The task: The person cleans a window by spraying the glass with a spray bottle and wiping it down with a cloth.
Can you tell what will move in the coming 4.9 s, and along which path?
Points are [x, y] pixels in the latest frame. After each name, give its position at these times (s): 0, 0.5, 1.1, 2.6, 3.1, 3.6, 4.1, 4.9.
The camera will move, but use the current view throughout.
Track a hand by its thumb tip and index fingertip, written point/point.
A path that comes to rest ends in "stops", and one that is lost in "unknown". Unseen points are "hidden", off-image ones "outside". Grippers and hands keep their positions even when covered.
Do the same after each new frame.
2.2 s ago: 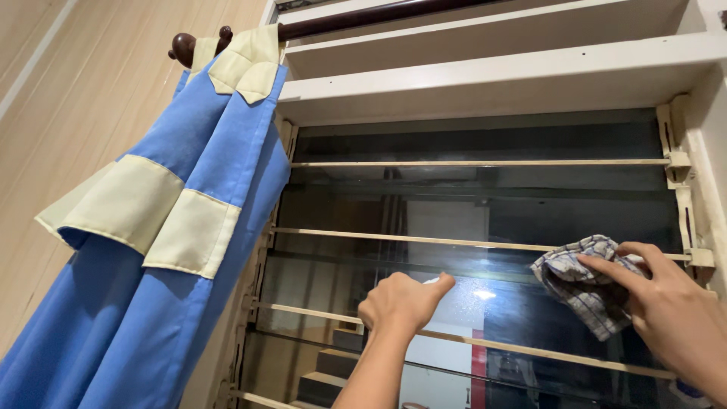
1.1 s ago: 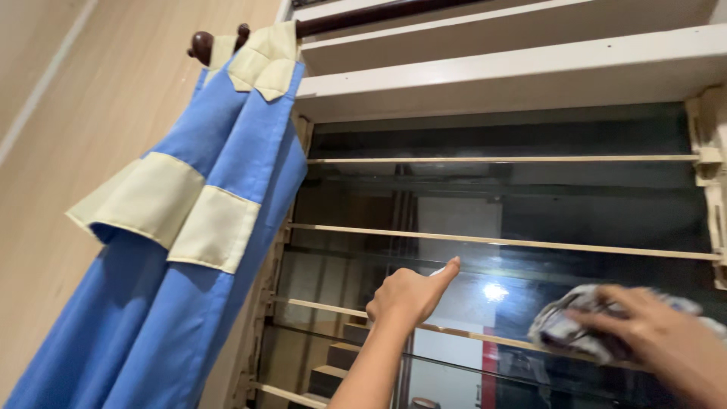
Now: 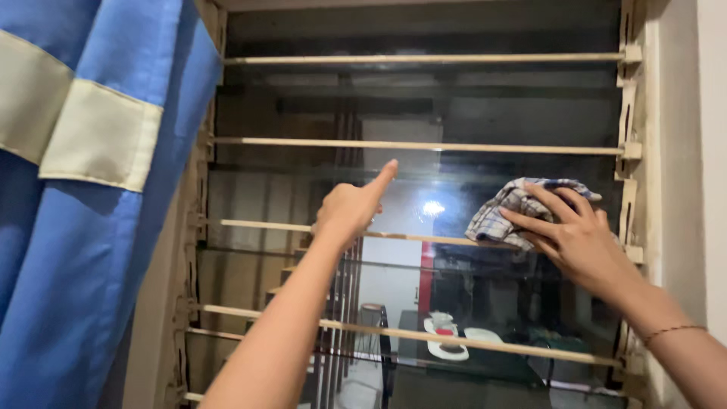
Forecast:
small clear spray bottle with white nozzle: hidden hidden hidden [299, 178] [337, 171] [375, 180] [386, 179] [345, 178]
blue and white checkered cloth: [523, 212] [544, 213] [498, 203] [411, 185] [436, 204] [554, 216] [549, 189] [497, 188]
left hand: [394, 168]/[376, 215] [378, 168]/[362, 219] [374, 166]/[357, 212] [316, 181]/[299, 185] [350, 178]/[334, 165] [388, 188]/[373, 173] [399, 187]/[383, 173] [359, 184]/[345, 169]
right hand: [533, 244]/[510, 215] [567, 238]/[536, 215] [530, 224]/[477, 204] [432, 217]/[398, 188] [459, 231]/[436, 209] [587, 234]/[562, 217] [569, 215]/[554, 189] [524, 216]/[490, 178]

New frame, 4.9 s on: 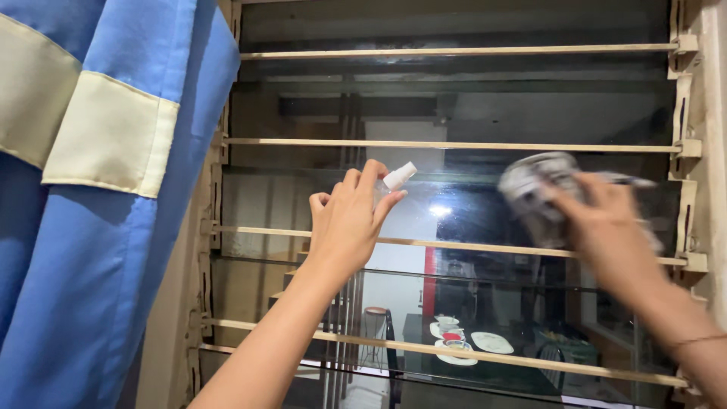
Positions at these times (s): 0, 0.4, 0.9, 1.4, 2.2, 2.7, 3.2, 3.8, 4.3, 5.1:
small clear spray bottle with white nozzle: [384, 187] [353, 181] [287, 169] [233, 165] [165, 174] [121, 168] [112, 171] [143, 176] [136, 189] [121, 213]
blue and white checkered cloth: [551, 199] [484, 194] [403, 198] [385, 212] [300, 202] [254, 179] [251, 192] [345, 196] [270, 196] [256, 248]
blue curtain with cream trim: [85, 170] [85, 170] [85, 170] [30, 140] [39, 135] [40, 130] [40, 137] [51, 136] [57, 135] [63, 137]
left hand: [401, 194]/[384, 177] [368, 186]/[349, 173] [303, 173]/[281, 165] [240, 176]/[223, 163] [174, 186]/[163, 160] [130, 177]/[117, 148] [120, 178]/[112, 155] [146, 181]/[148, 164] [139, 194]/[140, 177] [127, 220]/[119, 197]
right hand: [583, 231]/[543, 187] [502, 222]/[473, 185] [410, 227]/[385, 196] [384, 240]/[367, 218] [299, 236]/[289, 197] [260, 208]/[242, 172] [251, 221]/[232, 198] [354, 228]/[343, 195] [289, 219]/[260, 188] [251, 269]/[244, 249]

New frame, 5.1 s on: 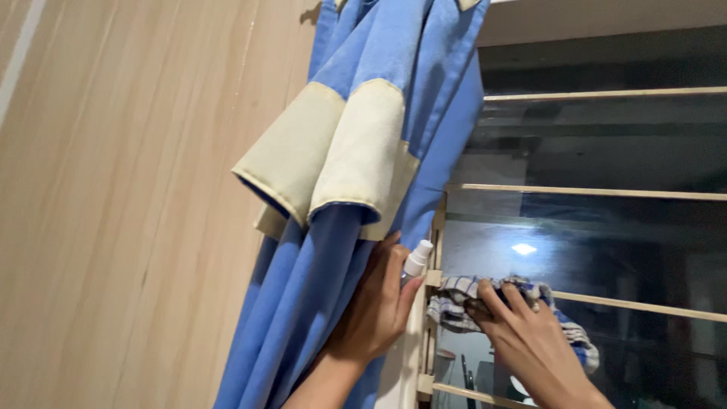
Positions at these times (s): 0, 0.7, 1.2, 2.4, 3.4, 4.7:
small clear spray bottle with white nozzle: [411, 268] [436, 270] [509, 279] [562, 292] [627, 246] [713, 286]
blue and white checkered cloth: [494, 307] [594, 312] [689, 335] [643, 265] [725, 290] outside
blue curtain with cream trim: [350, 187] [356, 185] [362, 189] [346, 203] stops
left hand: [418, 276]/[408, 251] [443, 279]/[433, 258] [523, 289]/[498, 267] [571, 295]/[551, 298] [648, 256]/[614, 244] outside/[697, 280]
right hand: [495, 331]/[474, 305] [614, 345]/[590, 321] outside/[681, 338] [704, 308]/[651, 261] outside/[698, 301] outside

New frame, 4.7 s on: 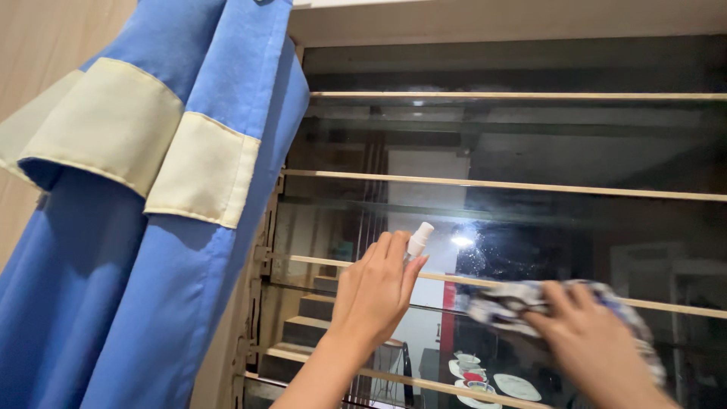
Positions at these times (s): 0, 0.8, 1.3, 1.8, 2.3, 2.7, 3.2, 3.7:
small clear spray bottle with white nozzle: [413, 249] [420, 222] [465, 218] [525, 226] [584, 242] [572, 258] [542, 263] [507, 270]
blue and white checkered cloth: [540, 309] [601, 253] [561, 262] [655, 273] [698, 283] [699, 273] [708, 335] [668, 330]
left hand: [423, 257]/[409, 245] [428, 230]/[413, 218] [472, 230]/[457, 215] [535, 236]/[516, 224] [599, 256]/[572, 239] [591, 273]/[561, 253] [557, 277]/[532, 257] [519, 284]/[498, 265]
right hand: [546, 340]/[528, 313] [628, 286]/[585, 278] [594, 291]/[544, 272] [679, 303]/[617, 282] outside/[687, 282] [724, 304]/[698, 277] outside/[717, 339] [709, 371]/[673, 329]

